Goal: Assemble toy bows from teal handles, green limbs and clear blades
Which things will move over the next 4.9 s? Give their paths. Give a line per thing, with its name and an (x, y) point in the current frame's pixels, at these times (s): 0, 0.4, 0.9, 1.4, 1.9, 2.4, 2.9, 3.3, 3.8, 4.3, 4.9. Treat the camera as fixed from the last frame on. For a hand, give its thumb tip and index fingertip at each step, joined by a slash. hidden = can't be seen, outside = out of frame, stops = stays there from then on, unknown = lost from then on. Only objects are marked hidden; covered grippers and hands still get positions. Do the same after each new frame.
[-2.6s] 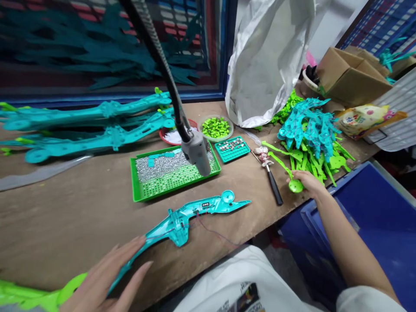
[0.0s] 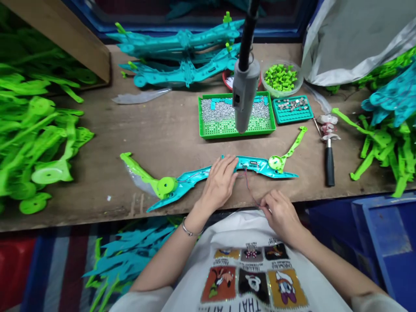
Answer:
teal bow handle assembly: (218, 170) (210, 169) (210, 171) (206, 172) (213, 170) (213, 170) (202, 167) stops
green bow limb half: (290, 152) (290, 152) (290, 152) (290, 152) (290, 152) (285, 149) (270, 164) stops
left hand: (235, 175)/(239, 159) (238, 185)/(241, 166) (246, 166)/(249, 165) (238, 174)/(239, 162) (277, 182)/(279, 189) (284, 183)/(276, 158) (270, 197)/(266, 170) (274, 199)/(272, 175) stops
right hand: (263, 206)/(263, 207) (260, 189)/(265, 186) (268, 210)/(263, 209) (275, 193)/(276, 190) (284, 177)/(284, 162) (281, 155)/(283, 147) (269, 164)/(266, 156) (268, 166)/(264, 158) (268, 166)/(265, 159) (272, 168)/(266, 159) (270, 169)/(265, 162)

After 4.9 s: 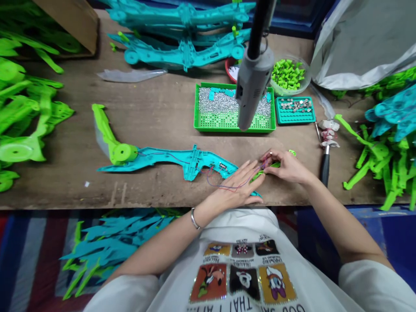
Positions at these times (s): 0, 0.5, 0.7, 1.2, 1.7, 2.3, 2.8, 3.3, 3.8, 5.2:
green bow limb half: (270, 168) (268, 172) (266, 172) (273, 166) (275, 165) stops
right hand: (265, 170)/(261, 162) (267, 172)/(261, 162) (269, 174)/(260, 168) (269, 189)/(265, 184) (284, 173)/(285, 173) (274, 169)/(271, 169) (280, 167)/(281, 165) (283, 161)/(286, 159) (284, 162)/(284, 160) (284, 161)/(289, 157)

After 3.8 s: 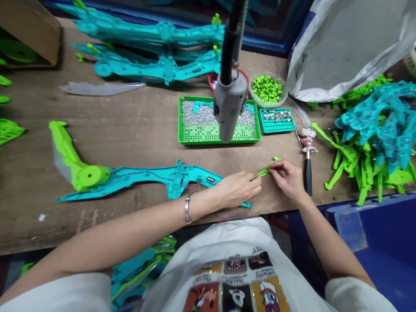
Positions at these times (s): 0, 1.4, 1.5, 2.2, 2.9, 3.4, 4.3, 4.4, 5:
left hand: (252, 191)/(254, 191) (252, 191)/(253, 191) (252, 191)/(253, 191) (252, 193)/(253, 192) (251, 191)/(252, 191) (247, 190)/(253, 179) (241, 188)/(239, 190) (241, 185)/(238, 189) (240, 184)/(238, 188)
right hand: (271, 170)/(271, 168) (271, 169)/(275, 165) (271, 168)/(274, 165) (273, 171)/(271, 169) (273, 178)/(267, 178) (261, 179)/(257, 175) (253, 179)/(250, 180) (253, 179)/(251, 180) (247, 182)/(250, 182)

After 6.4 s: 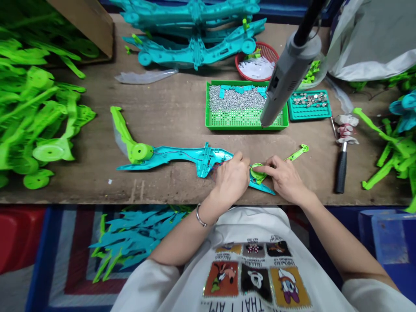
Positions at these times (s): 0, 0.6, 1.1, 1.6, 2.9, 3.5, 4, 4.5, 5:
clear plastic blade: (343, 99) (343, 99) (343, 99) (343, 99) (343, 99) (343, 99) (344, 100) (380, 96) outside
left hand: (247, 165)/(245, 170) (236, 158)/(236, 162) (237, 158)/(237, 163) (236, 159)/(237, 164) (238, 159)/(239, 160) (242, 158)/(241, 160) (241, 167)/(250, 157) (241, 178)/(245, 166) (247, 179)/(256, 166)
right hand: (269, 172)/(255, 169) (269, 172)/(254, 170) (386, 212)/outside (350, 226)/outside (250, 171)/(244, 169) (248, 170)/(242, 169) (346, 116)/(339, 112) unknown

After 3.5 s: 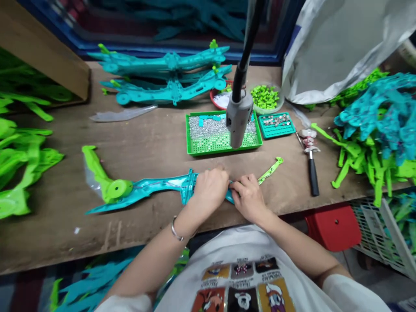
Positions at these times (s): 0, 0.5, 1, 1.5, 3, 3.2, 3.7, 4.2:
clear plastic blade: (301, 116) (301, 119) (324, 115) (351, 110) (269, 181) (269, 182) (268, 181) (266, 184)
left hand: (226, 179)/(225, 181) (225, 189)/(231, 179) (225, 200)/(226, 188) (231, 199)/(238, 186) (242, 185)/(249, 184) (243, 184)/(248, 186) stops
right hand: (233, 190)/(228, 189) (305, 132)/(300, 129) unknown

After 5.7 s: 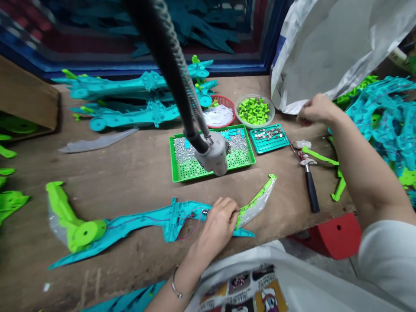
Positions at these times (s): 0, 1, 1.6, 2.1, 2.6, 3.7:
green bow limb cover: hidden (305, 158) (294, 180) (296, 184) stops
green bow limb half: (323, 159) (323, 159) (323, 159) (311, 159) (320, 178) (320, 178)
right hand: (302, 114)/(304, 115) (296, 176)/(296, 173) (297, 175)/(297, 175) (314, 164)/(312, 156) (376, 171)/(367, 164) (302, 125)/(305, 121)

